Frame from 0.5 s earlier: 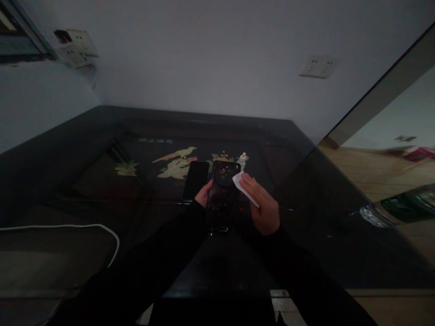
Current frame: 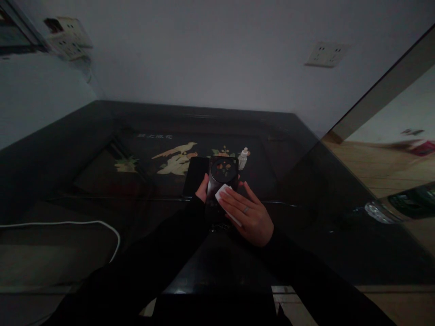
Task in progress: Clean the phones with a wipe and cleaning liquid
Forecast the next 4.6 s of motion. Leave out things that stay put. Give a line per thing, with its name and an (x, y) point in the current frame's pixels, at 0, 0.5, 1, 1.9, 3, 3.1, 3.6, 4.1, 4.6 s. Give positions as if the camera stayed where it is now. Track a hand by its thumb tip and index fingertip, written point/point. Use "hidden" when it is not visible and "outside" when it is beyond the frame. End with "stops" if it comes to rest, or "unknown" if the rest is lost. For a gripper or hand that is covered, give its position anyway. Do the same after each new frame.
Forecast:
white wipe: (227, 202) (237, 197) (231, 208) (229, 198) (229, 205) (229, 205) (234, 198) (228, 192) (227, 190)
left hand: (207, 173)/(234, 176) (209, 172)/(236, 175) (208, 172)/(233, 174) (204, 172)/(226, 172) (205, 172)/(224, 169) (205, 172)/(223, 169) (205, 172)/(225, 169) (205, 173)/(224, 169) (206, 174)/(230, 175)
right hand: (228, 213)/(216, 202) (239, 207)/(228, 194) (230, 221)/(230, 194) (236, 200)/(238, 190) (234, 199)/(238, 197) (233, 200)/(238, 199) (241, 194)/(247, 195) (240, 193)/(233, 192) (237, 200)/(223, 188)

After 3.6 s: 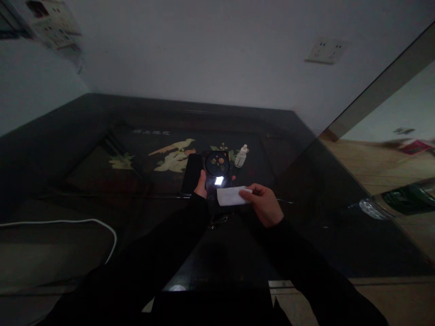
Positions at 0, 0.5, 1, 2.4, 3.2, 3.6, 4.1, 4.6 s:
white wipe: (233, 196) (227, 189) (226, 188) (222, 196) (235, 197) (212, 185) (217, 194) (210, 186)
left hand: (203, 169)/(224, 166) (204, 170)/(223, 166) (204, 171)/(229, 172) (211, 175)/(230, 174) (210, 171)/(238, 176) (201, 171)/(217, 165) (204, 171)/(223, 170) unknown
right hand: (240, 192)/(246, 193) (239, 190)/(232, 190) (236, 198)/(222, 186) (225, 201)/(211, 189) (239, 204)/(222, 191) (211, 191)/(204, 173) (223, 202)/(209, 185) (213, 192)/(199, 177)

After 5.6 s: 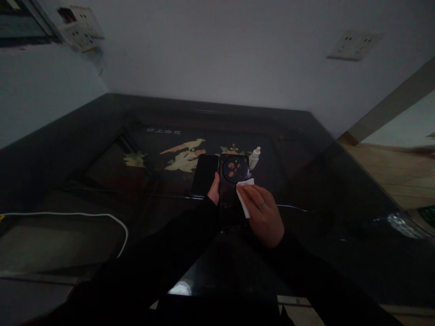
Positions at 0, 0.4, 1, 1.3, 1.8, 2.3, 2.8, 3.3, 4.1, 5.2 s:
black phone with round camera: (233, 187) (230, 186) (232, 187) (232, 187) (237, 190) (232, 187) (232, 189) (230, 187) (232, 187) (224, 181)
white wipe: (245, 196) (229, 192) (227, 194) (226, 214) (240, 212) (242, 209) (254, 201) (251, 220) (247, 195) (238, 206)
left hand: (217, 172)/(241, 169) (215, 175)/(234, 168) (218, 173)/(241, 170) (215, 171)/(240, 170) (219, 174)/(243, 174) (218, 171)/(242, 173) (217, 173)/(235, 171) (215, 172)/(236, 170) (216, 172)/(233, 169) (208, 168)/(233, 168)
right hand: (245, 203)/(235, 187) (230, 198)/(221, 183) (231, 200)/(220, 186) (229, 221)/(215, 210) (246, 215)/(231, 203) (247, 216)/(230, 209) (257, 209)/(240, 200) (254, 225)/(239, 213) (251, 197)/(235, 188) (243, 210)/(227, 200)

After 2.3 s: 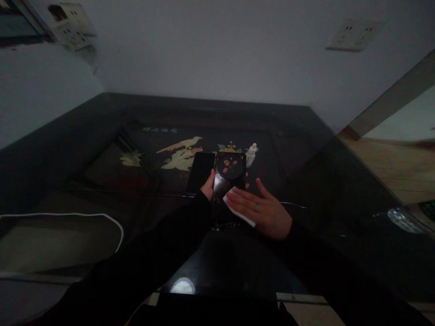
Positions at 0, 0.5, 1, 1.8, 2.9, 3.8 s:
black phone with round camera: (228, 185) (228, 186) (226, 185) (228, 185) (220, 178) (228, 187)
white wipe: (238, 206) (250, 199) (247, 218) (242, 193) (233, 204) (257, 182)
left hand: (214, 169)/(239, 170) (213, 171)/(232, 169) (211, 170)/(233, 167) (212, 169)/(230, 166) (204, 166)/(229, 166) (216, 172)/(237, 170)
right hand: (243, 214)/(225, 207) (253, 207)/(235, 198) (249, 223)/(234, 211) (246, 195)/(230, 186) (238, 208)/(222, 198) (256, 187)/(247, 170)

